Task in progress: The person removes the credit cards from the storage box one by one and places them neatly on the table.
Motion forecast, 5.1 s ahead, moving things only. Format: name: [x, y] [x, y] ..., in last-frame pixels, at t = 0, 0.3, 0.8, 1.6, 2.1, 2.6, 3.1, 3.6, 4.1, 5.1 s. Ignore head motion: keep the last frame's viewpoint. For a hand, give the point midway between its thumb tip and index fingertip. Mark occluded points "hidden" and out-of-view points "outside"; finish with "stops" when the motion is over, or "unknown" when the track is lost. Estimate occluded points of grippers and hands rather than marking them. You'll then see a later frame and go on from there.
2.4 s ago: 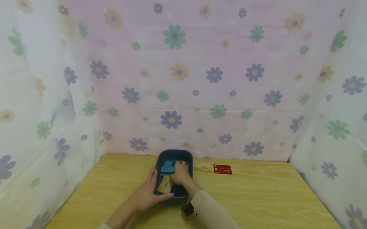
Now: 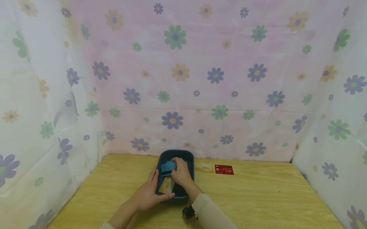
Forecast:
light blue card with black stripe: [169, 168] [169, 167] [170, 164] [184, 167] [193, 168] [208, 168] [225, 167] [239, 167] [245, 168] [244, 170]
right hand: [168, 165] [168, 164] [171, 160] [186, 162] [194, 164] [210, 164] [226, 163] [240, 163] [247, 165] [244, 167]

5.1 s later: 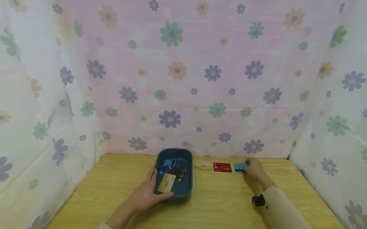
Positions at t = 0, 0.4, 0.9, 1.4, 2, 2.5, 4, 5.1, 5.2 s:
right hand: [242, 165] [241, 165] [241, 165] [240, 165] [234, 164] [218, 168] [182, 173] [162, 179] [163, 178]

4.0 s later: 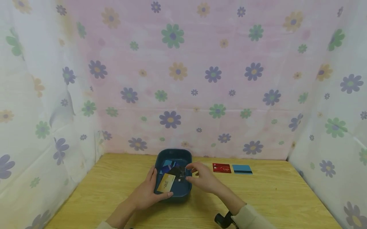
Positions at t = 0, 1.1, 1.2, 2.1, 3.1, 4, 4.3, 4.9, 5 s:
gold card: [166, 183] [165, 183] [165, 183] [165, 182] [165, 182] [166, 183] [172, 183] [181, 182] [183, 180]
right hand: [182, 173] [162, 179] [162, 178] [164, 182] [163, 173] [163, 174] [168, 173] [181, 175] [183, 173]

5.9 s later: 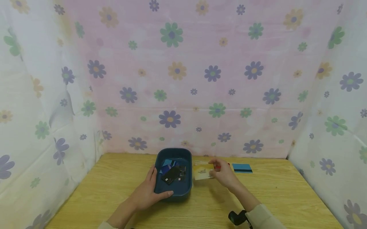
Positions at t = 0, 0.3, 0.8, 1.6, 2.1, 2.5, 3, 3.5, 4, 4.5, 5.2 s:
right hand: [205, 168] [206, 172] [205, 174] [202, 173] [202, 173] [201, 174] [201, 175] [201, 176] [201, 172] [193, 172] [173, 175]

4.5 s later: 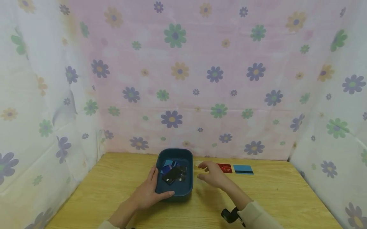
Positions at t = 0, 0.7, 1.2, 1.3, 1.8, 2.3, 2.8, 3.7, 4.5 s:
right hand: [194, 172] [174, 175] [166, 173] [167, 172] [168, 173] [171, 171] [170, 168] [169, 168] [173, 165]

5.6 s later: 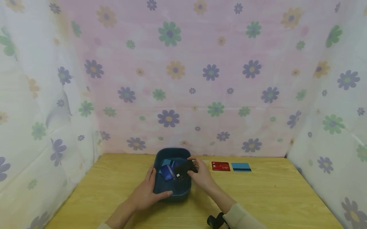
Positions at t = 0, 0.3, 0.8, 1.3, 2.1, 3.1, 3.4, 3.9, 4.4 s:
black chip card: [185, 170] [189, 170] [195, 170] [202, 168] [216, 168] [223, 176] stops
right hand: [184, 165] [188, 165] [195, 165] [202, 164] [216, 165] [222, 172] [222, 175] stops

